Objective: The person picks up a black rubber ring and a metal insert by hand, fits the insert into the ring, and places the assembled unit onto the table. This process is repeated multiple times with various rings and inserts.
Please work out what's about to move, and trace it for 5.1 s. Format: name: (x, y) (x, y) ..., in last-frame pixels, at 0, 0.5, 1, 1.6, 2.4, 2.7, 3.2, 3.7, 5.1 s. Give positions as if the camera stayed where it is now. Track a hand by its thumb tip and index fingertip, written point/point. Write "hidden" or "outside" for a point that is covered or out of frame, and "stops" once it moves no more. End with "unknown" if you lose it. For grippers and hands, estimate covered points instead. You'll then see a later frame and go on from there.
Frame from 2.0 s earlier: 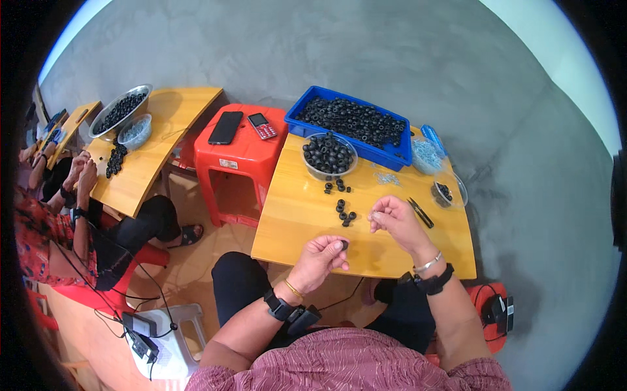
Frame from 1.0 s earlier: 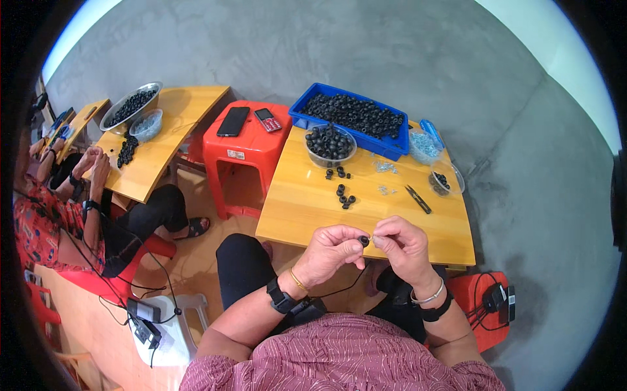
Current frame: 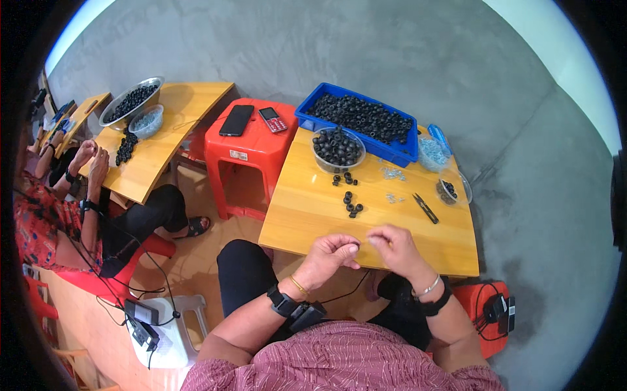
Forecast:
black rubber ring: (356, 245) (343, 237) (345, 239) (359, 248) (360, 253) stops
small black plug: (353, 215) (365, 211) (376, 207) (375, 252) hidden hidden (369, 261) hidden hidden
left hand: (354, 246)/(360, 243) (341, 238)/(346, 235) (342, 237)/(350, 236) (353, 247)/(362, 242) (355, 252)/(362, 252) (356, 252)/(361, 255) (355, 253)/(363, 254) (357, 253)/(369, 251) (363, 253)/(368, 260)
right hand: (373, 241)/(369, 235) (358, 220)/(356, 216) (377, 208)/(374, 206) (379, 248)/(379, 247) (368, 260)/(370, 260) (366, 263)/(369, 264) (366, 266)/(362, 248) (372, 265)/(356, 247) (361, 263)/(359, 247)

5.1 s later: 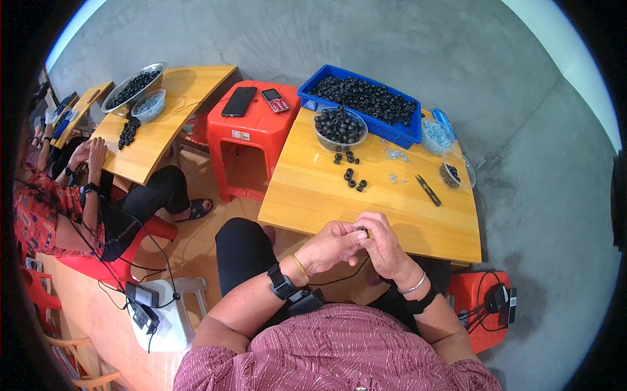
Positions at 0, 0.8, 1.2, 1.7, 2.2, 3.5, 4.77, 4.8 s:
black rubber ring: (362, 232) (376, 236) (375, 236) (369, 237) (363, 232) (357, 228) (366, 222) (367, 222)
left hand: (363, 231)/(368, 239) (377, 255)/(382, 220) (374, 242)/(379, 217) (362, 230)/(369, 233) (359, 230)/(363, 230) (354, 232)/(356, 226) (365, 224)/(367, 224) (366, 223)/(368, 224)
right hand: (360, 242)/(358, 225) (376, 246)/(371, 230) (377, 246)/(370, 229) (368, 246)/(365, 226) (365, 241)/(369, 227) (364, 230)/(366, 229) (376, 221)/(376, 221) (376, 221)/(377, 220)

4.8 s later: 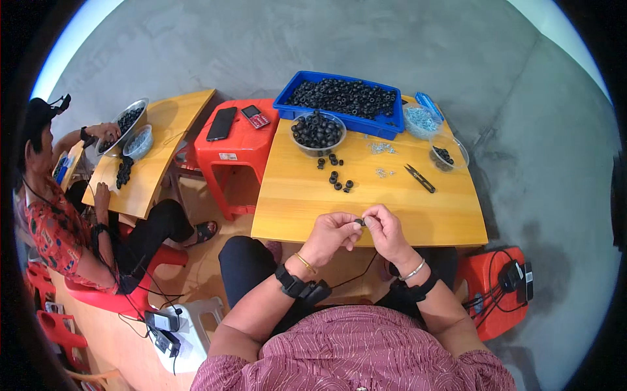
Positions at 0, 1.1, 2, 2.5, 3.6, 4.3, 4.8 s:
right hand: (368, 219)/(369, 218) (372, 218)/(369, 218) (370, 219)/(367, 222) (367, 221)/(368, 223) (362, 225)/(363, 233) (361, 229)/(350, 217) (358, 233)/(346, 222)

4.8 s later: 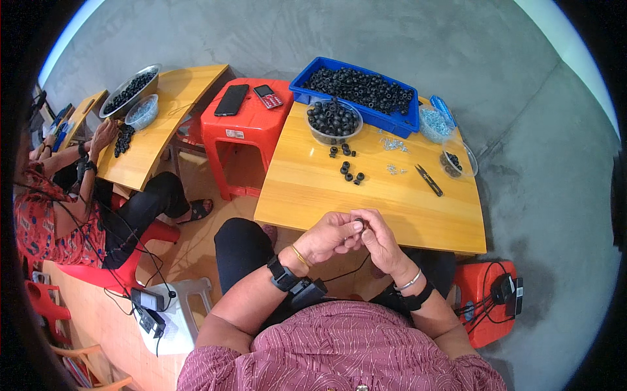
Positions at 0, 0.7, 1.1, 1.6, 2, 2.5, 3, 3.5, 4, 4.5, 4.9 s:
black rubber ring: (362, 224) (370, 223) (366, 227) (365, 224) (359, 218) (358, 223) (359, 225) (357, 218) (356, 212) (354, 204) (367, 210)
left hand: (361, 224)/(366, 228) (360, 217)/(366, 228) (362, 222)/(364, 230) (363, 222)/(366, 228) (357, 218)/(360, 219) (355, 225)/(356, 221) (354, 229)/(357, 224) (353, 227)/(355, 226) (352, 227)/(353, 227) (350, 206)/(353, 208) (363, 213)/(366, 214)
right hand: (367, 228)/(356, 215) (379, 228)/(363, 216) (368, 232)/(360, 217) (362, 234)/(360, 217) (358, 227)/(367, 222) (362, 229)/(368, 229) (364, 222)/(366, 223) (362, 221)/(363, 226) (362, 224)/(362, 224) (370, 216)/(372, 214) (375, 217)/(377, 213)

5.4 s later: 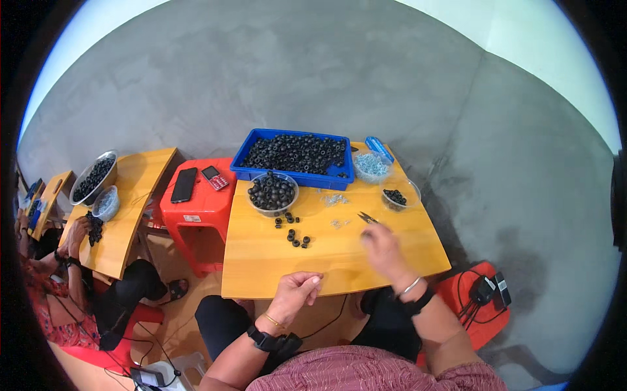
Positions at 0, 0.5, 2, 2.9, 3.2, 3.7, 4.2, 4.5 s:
left hand: (317, 278)/(322, 277) (307, 276)/(316, 273) (292, 261)/(301, 253) (291, 261)/(300, 255) (297, 268)/(307, 260) (291, 265)/(295, 252) (292, 263)/(299, 254) (295, 264)/(303, 255)
right hand: (366, 239)/(367, 233) (351, 223)/(351, 216) (338, 224)/(338, 220) (350, 243)/(350, 240) (324, 228)/(326, 226) (344, 203)/(348, 197) (352, 243)/(353, 238) (342, 234)/(345, 232)

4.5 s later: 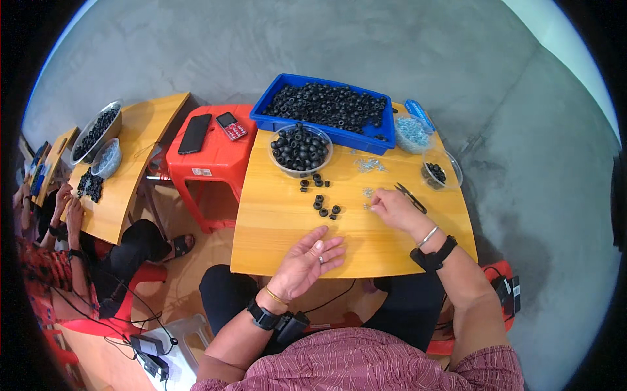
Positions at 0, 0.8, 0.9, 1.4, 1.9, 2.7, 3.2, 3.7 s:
black rubber ring: (336, 209) (336, 209) (336, 209) (336, 209) (336, 209) (336, 209) (345, 204) (346, 261)
left hand: (319, 241)/(328, 229) (321, 245)/(332, 232) (321, 246)/(333, 233) (322, 245)/(331, 232) (322, 244)/(333, 235) (324, 250)/(340, 250) (326, 246)/(341, 244) (333, 257)/(345, 253)
right hand: (373, 208)/(376, 205) (375, 196)/(376, 194) (375, 198)/(376, 197) (382, 200)/(384, 197) (383, 211)/(384, 207) (348, 213)/(345, 209) (349, 205)/(347, 199) (356, 261)/(353, 252)

